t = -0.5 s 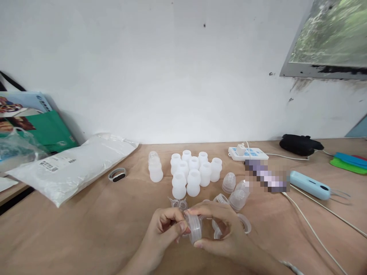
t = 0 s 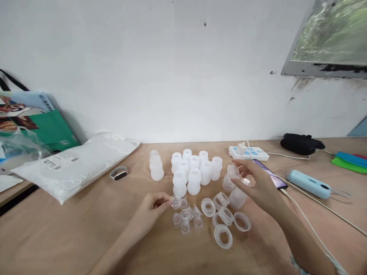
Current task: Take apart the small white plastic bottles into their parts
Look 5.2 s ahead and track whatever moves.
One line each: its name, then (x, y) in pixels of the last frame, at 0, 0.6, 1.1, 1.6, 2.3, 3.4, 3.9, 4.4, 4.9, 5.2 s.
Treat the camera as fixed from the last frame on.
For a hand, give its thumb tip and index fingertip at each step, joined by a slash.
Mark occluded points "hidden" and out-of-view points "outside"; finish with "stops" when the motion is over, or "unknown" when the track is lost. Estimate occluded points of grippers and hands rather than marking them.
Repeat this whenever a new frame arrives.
translucent screw ring: (234, 174) (221, 201) (224, 211) (226, 213) (226, 213) hidden hidden hidden hidden hidden
clear silicone nipple: (175, 202) (169, 211) (169, 213) (169, 213) hidden hidden hidden hidden hidden hidden
white plastic bottle body: (157, 171) (157, 171) (157, 171) (160, 185) hidden (192, 228) (187, 222) stops
clear dome cap: (154, 156) (154, 156) (155, 156) (179, 168) (252, 178) (244, 186) stops
translucent screw ring: (155, 163) (155, 163) (156, 163) (172, 173) hidden (205, 222) (201, 216) stops
clear silicone nipple: hidden hidden hidden hidden hidden (216, 221) (211, 214) stops
left hand: (175, 200)/(173, 210) (157, 214)/(151, 220) (160, 174)/(148, 163) (164, 188)/(161, 171) unknown
right hand: (232, 176)/(231, 164) (221, 206)/(214, 198) (219, 208)/(215, 200) (216, 199)/(210, 196) (241, 172)/(244, 176) (200, 228)/(201, 219) (200, 245)/(195, 208) (199, 229)/(195, 213) (198, 231)/(196, 204) (199, 232)/(197, 206)

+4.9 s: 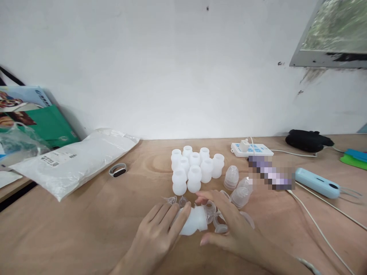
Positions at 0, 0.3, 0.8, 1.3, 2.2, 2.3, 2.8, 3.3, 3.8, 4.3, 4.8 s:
white plastic bottle body: (186, 222) (186, 221) (184, 223) (161, 173) (171, 171) stops
translucent screw ring: (201, 218) (201, 218) (203, 219) (211, 207) (207, 211) (205, 214) (199, 220) (199, 228) (202, 235) (203, 235) (231, 188)
clear silicone nipple: (210, 215) (210, 215) (213, 220) (214, 217) (215, 210) (214, 215) (208, 219) (207, 228) (208, 231) (203, 229) (186, 208)
left hand: (177, 218)/(189, 207) (178, 218)/(189, 207) (181, 221)/(189, 206) (162, 172)/(157, 164) (182, 200)/(184, 205) (198, 213)/(200, 223) (201, 220)/(202, 233) (207, 224)/(198, 242) (205, 224)/(195, 243) (205, 226)/(195, 243) (184, 205)/(175, 222)
right hand: (198, 232)/(195, 204) (198, 234)/(197, 206) (207, 223)/(198, 213) (214, 211)/(207, 204) (207, 223)/(213, 214) (207, 226)/(209, 217) (205, 229)/(202, 227) (202, 237)/(197, 218) (199, 259)/(195, 224) (202, 261)/(195, 225) (231, 196)/(228, 177)

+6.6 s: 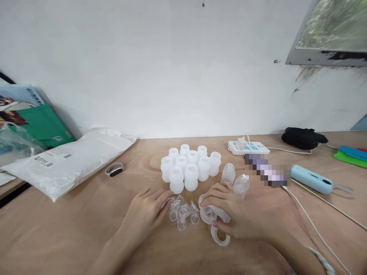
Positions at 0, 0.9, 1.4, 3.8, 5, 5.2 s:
translucent screw ring: (222, 210) (222, 210) (222, 210) (222, 210) (200, 200) (195, 213)
clear silicone nipple: hidden hidden (179, 200) (179, 200) (178, 196) (186, 206)
translucent screw ring: (220, 234) (229, 238) (232, 236) (232, 236) hidden hidden
left hand: (170, 197)/(174, 198) (170, 197)/(174, 198) (162, 187)/(158, 200) (161, 194)/(159, 200) (174, 196)/(173, 202) (183, 210)/(182, 215)
right hand: (215, 221)/(203, 212) (210, 231)/(208, 215) (214, 193)/(220, 200) unknown

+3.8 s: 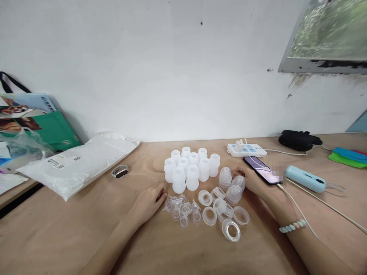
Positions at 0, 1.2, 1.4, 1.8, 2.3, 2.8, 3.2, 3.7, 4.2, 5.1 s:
translucent screw ring: (220, 206) (201, 197) (197, 208) (196, 210) (195, 211) (193, 218) (192, 218) (194, 218) (198, 213) (201, 206)
white plastic bottle body: (179, 180) (179, 180) (179, 180) (179, 180) (179, 180) (179, 180) (179, 180) (179, 180) (179, 179) (183, 208)
clear silicone nipple: (181, 199) (181, 194) (188, 202) (193, 210) (198, 211) (199, 216) (199, 214) (202, 217) (207, 213) (209, 207)
left hand: (164, 193)/(162, 199) (177, 193)/(176, 198) (185, 205)/(185, 210) (194, 219)/(198, 217) (197, 221)/(192, 213) (199, 233)/(194, 209) (197, 232)/(191, 208) (204, 240)/(196, 209) (177, 184)/(178, 174) (193, 218)/(190, 199)

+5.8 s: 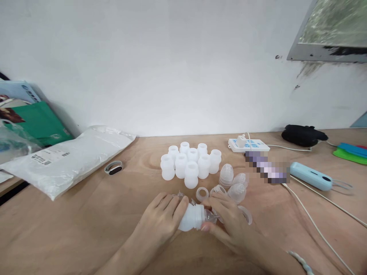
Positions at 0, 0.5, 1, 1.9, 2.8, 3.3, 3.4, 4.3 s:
translucent screw ring: (199, 217) (205, 218) (205, 212) (205, 208) (208, 207) (205, 206) stops
white plastic bottle body: (183, 218) (189, 218) (190, 214) (187, 210) (190, 210) (187, 209) stops
clear silicone nipple: (209, 217) (212, 214) (214, 212) (215, 207) (218, 205) (216, 204) stops
clear dome cap: (227, 171) (227, 171) (227, 171) (227, 171) (227, 171) (228, 169) (231, 165) (216, 203)
left hand: (179, 210)/(189, 202) (183, 212)/(190, 199) (179, 214)/(188, 204) (185, 211)/(189, 198) (191, 219)/(188, 196) (187, 218)/(187, 194) (187, 216)/(186, 193) (187, 214)/(188, 197)
right hand: (199, 223)/(199, 209) (205, 208)/(204, 206) (209, 206)/(201, 205) (206, 219)/(201, 199) (214, 204)/(208, 195) (219, 180)/(222, 175) (224, 176)/(222, 170) (207, 214)/(207, 195)

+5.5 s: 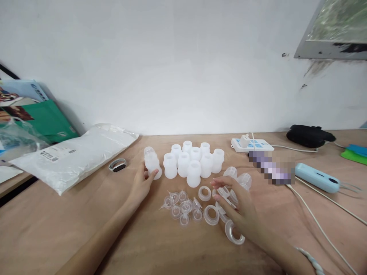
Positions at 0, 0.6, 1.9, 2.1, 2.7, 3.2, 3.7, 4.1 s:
translucent screw ring: (205, 193) (205, 193) (204, 200) (198, 207) (198, 205) (200, 209) (199, 209) (198, 214)
clear silicone nipple: (183, 196) (183, 196) (185, 193) (189, 201) (198, 204) (200, 208) (206, 212) (207, 215)
left hand: (159, 167)/(154, 160) (153, 172)/(152, 174) (185, 196)/(188, 194) (192, 204)/(197, 201) (197, 204)/(198, 203) (202, 211)/(199, 206) (206, 222)/(203, 198) (209, 230)/(204, 205)
right hand: (216, 194)/(214, 183) (207, 199)/(206, 201) (220, 210)/(206, 209) (218, 223)/(200, 220) (210, 212)/(205, 213) (210, 208)/(206, 214) (211, 210)/(209, 219) (208, 212)/(209, 217)

